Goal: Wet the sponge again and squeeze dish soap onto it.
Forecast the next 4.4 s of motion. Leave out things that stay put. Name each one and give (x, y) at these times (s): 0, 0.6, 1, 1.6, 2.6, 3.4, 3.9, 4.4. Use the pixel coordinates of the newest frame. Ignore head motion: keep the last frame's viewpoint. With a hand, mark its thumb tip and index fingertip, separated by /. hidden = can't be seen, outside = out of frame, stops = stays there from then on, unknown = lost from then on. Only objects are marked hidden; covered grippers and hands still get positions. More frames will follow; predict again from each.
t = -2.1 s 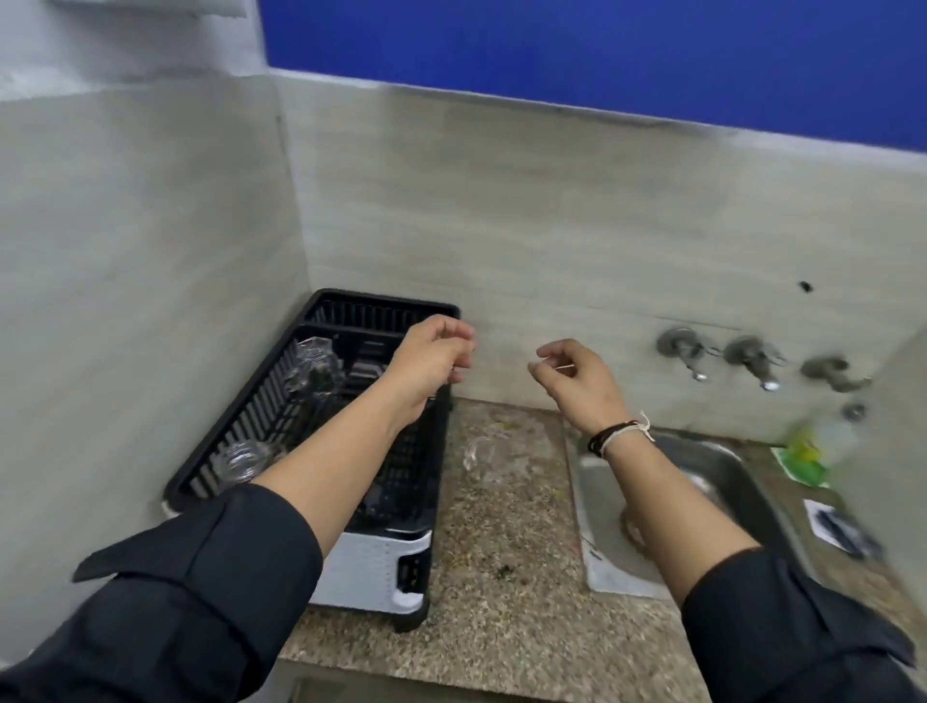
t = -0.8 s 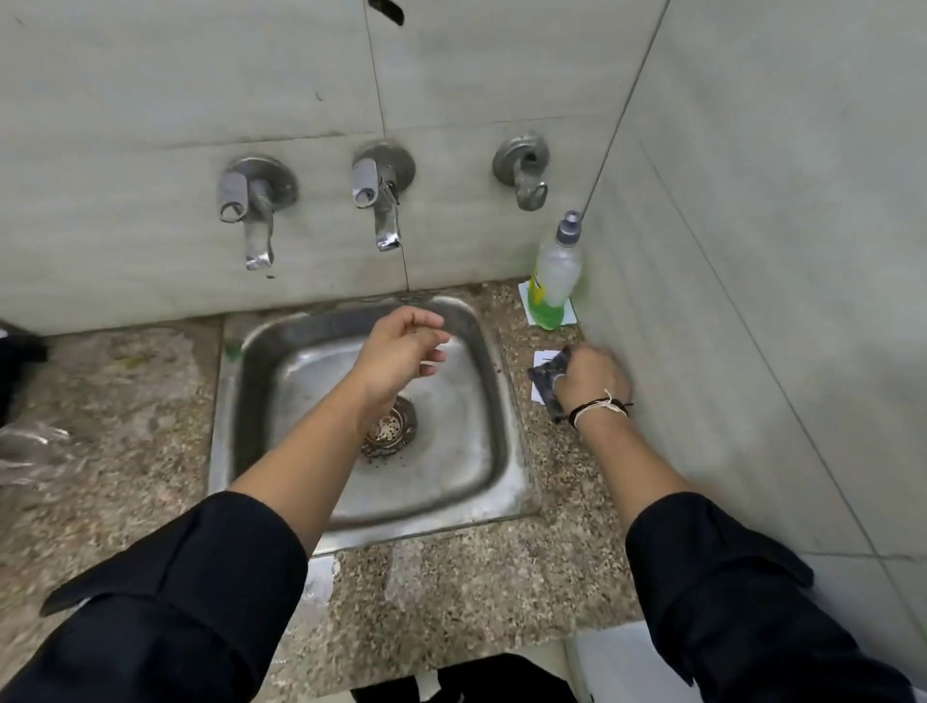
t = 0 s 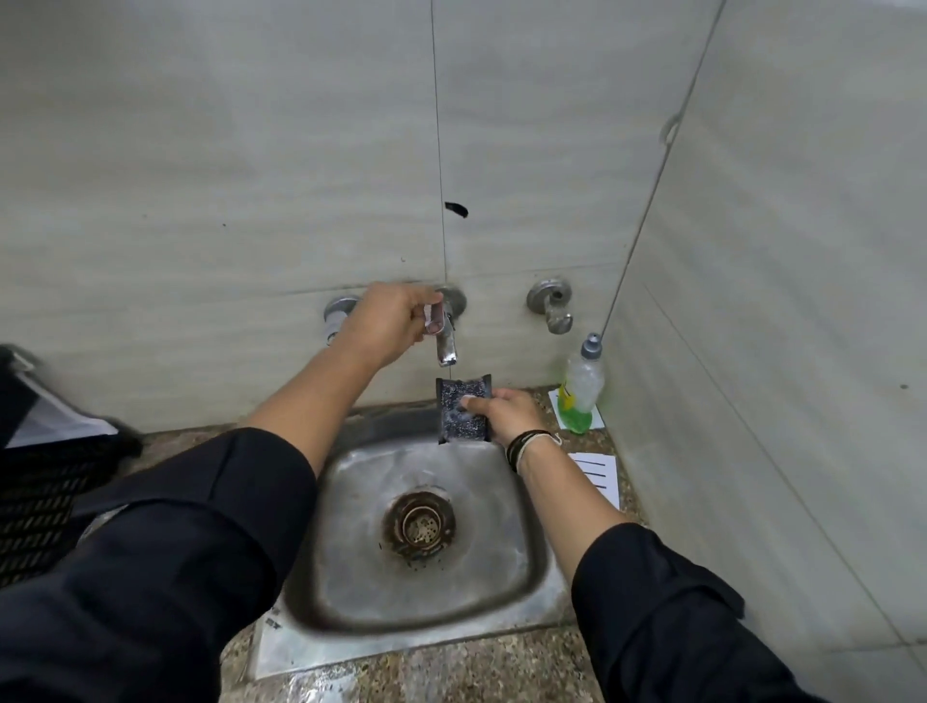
dark scouring sponge: (463, 409) (452, 413) (448, 410) (443, 404) (448, 400) (429, 398) (426, 394) (430, 378)
left hand: (423, 322)/(440, 303) (486, 325)/(440, 319) (497, 298)/(444, 312) (484, 274)/(454, 309) stops
right hand: (456, 403)/(462, 409) (442, 411)/(449, 412) (437, 403)/(441, 405) (432, 401)/(440, 399) (442, 401)/(445, 393) (428, 393)/(436, 375) (437, 377)/(439, 374) (451, 385)/(455, 380)

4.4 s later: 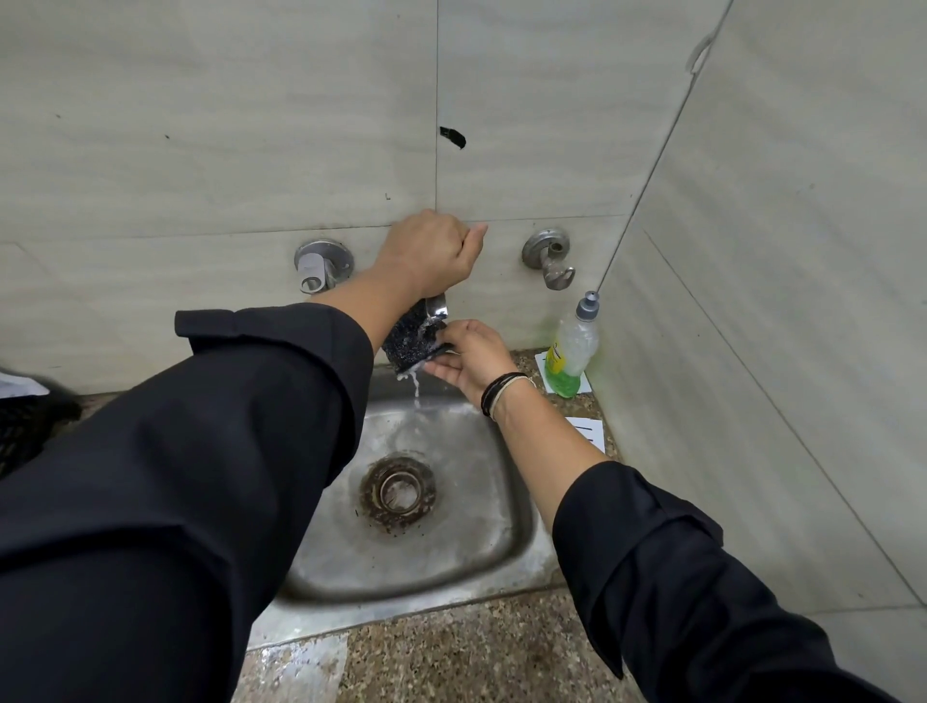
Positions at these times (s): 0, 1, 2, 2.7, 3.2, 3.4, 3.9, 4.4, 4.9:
dark scouring sponge: (414, 336) (431, 351) (442, 357) (451, 378) (464, 408) (472, 420) (466, 422) (440, 426) (422, 447)
green dish soap bottle: (572, 346) (572, 346) (572, 346) (578, 337) (555, 379) (571, 358) (573, 340) (585, 348) (571, 342)
left hand: (480, 223)/(445, 259) (478, 223)/(444, 259) (426, 303)/(407, 253) (435, 376)/(425, 385) (447, 404)/(446, 403) (451, 414)/(455, 412) (440, 419)/(453, 417) (411, 429)/(422, 424) (395, 448)/(401, 439)
right hand: (438, 344)/(444, 338) (457, 369)/(443, 346) (463, 368)/(455, 359) (554, 348)/(599, 351) (552, 405)/(551, 353) (553, 393)/(528, 351) (537, 383)/(516, 351) (570, 345)/(601, 329) (505, 410)/(510, 414)

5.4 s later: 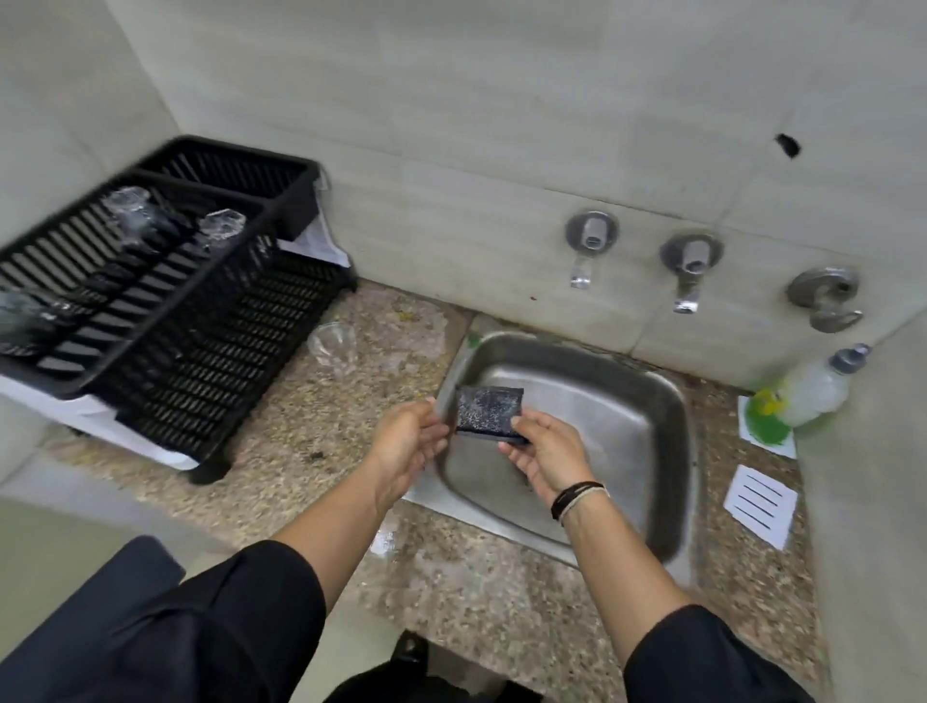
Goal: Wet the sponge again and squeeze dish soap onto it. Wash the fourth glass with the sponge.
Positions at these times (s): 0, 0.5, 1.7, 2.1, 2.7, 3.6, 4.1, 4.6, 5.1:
dark scouring sponge: (490, 412) (448, 394) (604, 381) (563, 354) (523, 350) (508, 382) (526, 376) (543, 352) (539, 363)
clear glass cup: (333, 348) (333, 348) (561, 360) (543, 352) (512, 340) (498, 370) (512, 369) (521, 357) (514, 366)
left hand: (431, 407)/(437, 407) (346, 377)/(346, 363) (540, 355)/(533, 380) (544, 369)/(536, 395) (501, 356)/(499, 381) (483, 381)/(485, 400) (496, 377)/(499, 399) (510, 375)/(492, 396) (516, 410)/(502, 344)
right hand: (511, 425)/(510, 417) (469, 406)/(468, 398) (617, 417)/(616, 375) (552, 359)/(546, 358) (522, 367)/(519, 365) (501, 400)/(498, 386) (497, 402)/(503, 380) (562, 373)/(536, 312) (531, 383)/(519, 358)

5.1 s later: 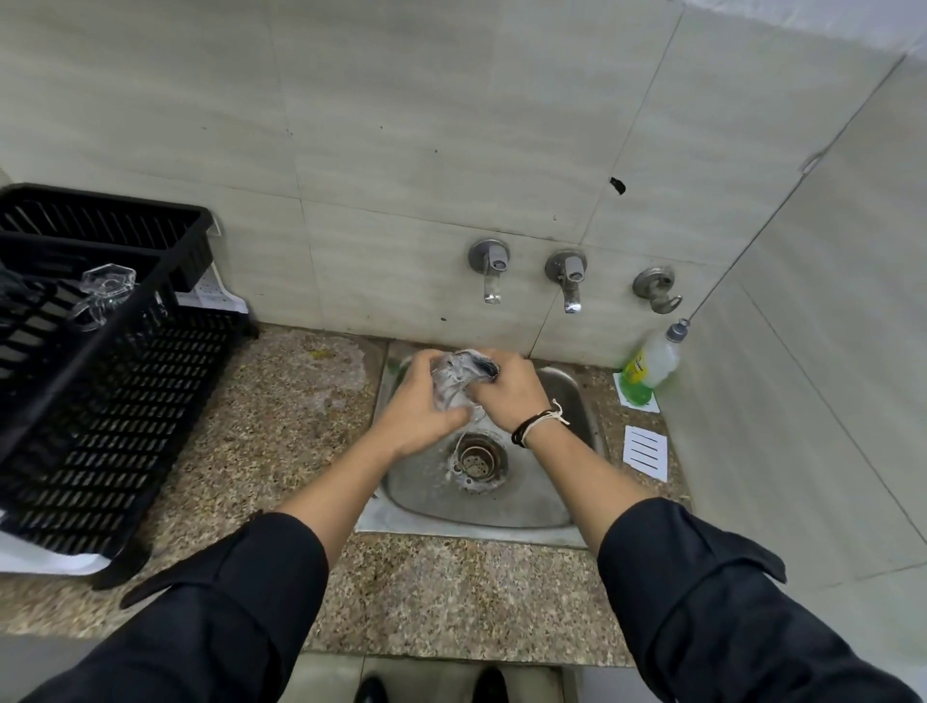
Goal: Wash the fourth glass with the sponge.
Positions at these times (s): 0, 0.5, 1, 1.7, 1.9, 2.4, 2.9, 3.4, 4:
dark scouring sponge: (479, 370) (469, 358) (450, 383) (490, 349) (520, 357) (521, 351) (509, 360) (506, 325) (506, 326)
clear glass cup: (456, 377) (451, 356) (428, 375) (458, 352) (487, 357) (493, 356) (482, 367) (479, 339) (476, 333)
left hand: (469, 413)/(442, 360) (440, 372)/(436, 342) (425, 394)/(421, 361) (447, 373)/(446, 338) (487, 374)/(472, 342) (483, 368)/(485, 335) (469, 380)/(471, 352) (481, 351)/(467, 327) (469, 335)/(469, 312)
right hand: (476, 387)/(461, 368) (460, 374)/(459, 366) (442, 405)/(444, 353) (477, 372)/(476, 370) (492, 377)/(492, 374) (525, 370)/(519, 349) (510, 374)/(501, 369) (492, 342)/(492, 346) (498, 348)/(497, 352)

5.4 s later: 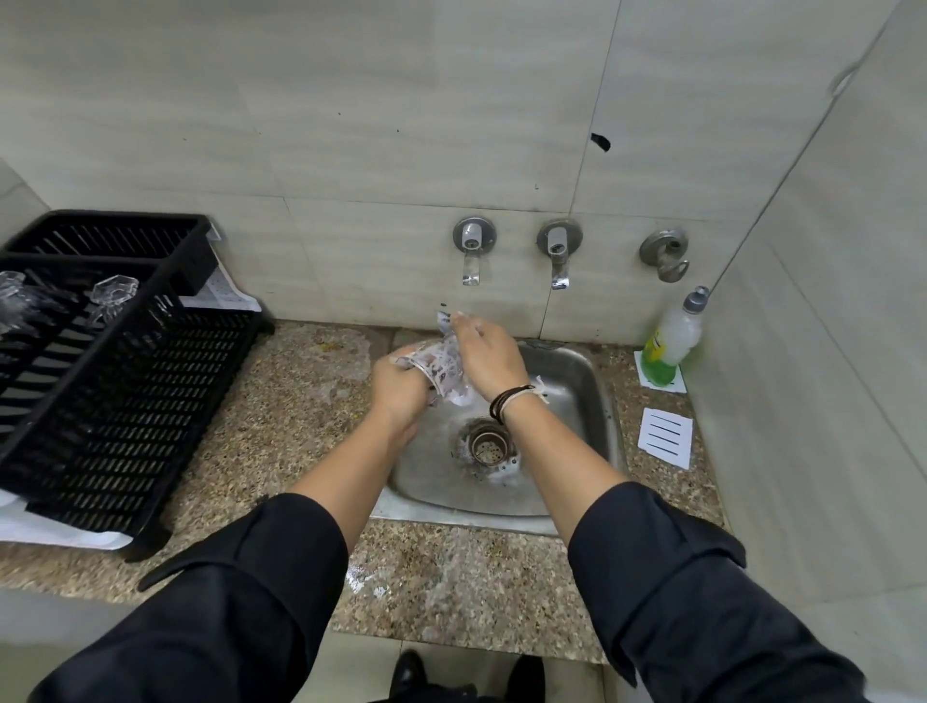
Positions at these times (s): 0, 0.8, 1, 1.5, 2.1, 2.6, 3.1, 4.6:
dark scouring sponge: (450, 336) (469, 355) (470, 361) (489, 334) (491, 377) (474, 378) (476, 345) hidden
clear glass cup: (435, 367) (443, 369) (443, 369) (453, 370) (464, 372) (448, 356) (446, 364) (400, 346)
left hand: (443, 362)/(448, 354) (453, 352)/(452, 355) (460, 346)/(454, 352) (476, 357)/(482, 355) (445, 346)/(454, 334) (423, 336)/(419, 333) (449, 359)/(467, 349) (396, 343)/(399, 347)
right hand: (460, 309)/(456, 346) (480, 318)/(492, 371) (479, 325)/(487, 382) (472, 332)/(472, 339) (464, 331)/(473, 373) (460, 311)/(454, 361) (460, 348)/(470, 330) (395, 362)/(386, 358)

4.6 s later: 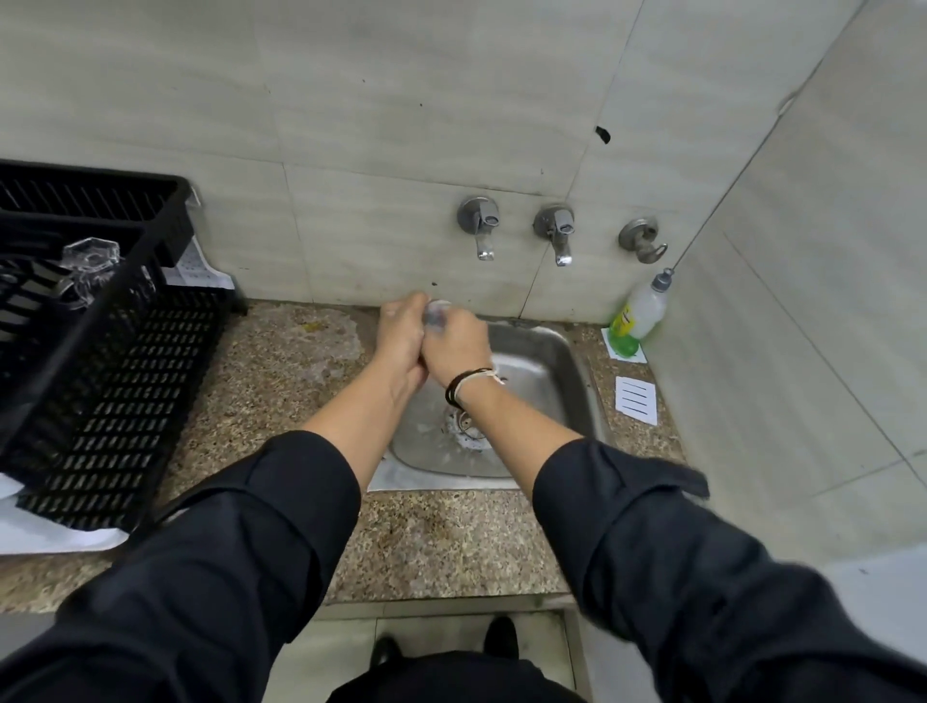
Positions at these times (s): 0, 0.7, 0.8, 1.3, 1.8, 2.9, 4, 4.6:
dark scouring sponge: hidden (469, 294) (472, 299) (443, 311) (464, 294) (426, 308) (524, 293) (519, 320)
clear glass cup: (436, 315) (440, 317) (439, 318) (447, 325) (447, 310) (410, 306) (499, 305) (503, 333)
left hand: (428, 312)/(440, 314) (429, 336)/(405, 305) (424, 334)/(401, 301) (444, 337)/(415, 290) (466, 315)/(437, 299) (415, 321)/(410, 307) (509, 314)/(501, 307) (504, 339)/(493, 330)
right hand: (434, 329)/(421, 326) (480, 309)/(479, 269) (487, 314)/(476, 278) (466, 341)/(450, 289) (481, 319)/(458, 282) (437, 323)/(426, 288) (516, 309)/(515, 302) (526, 337)/(513, 317)

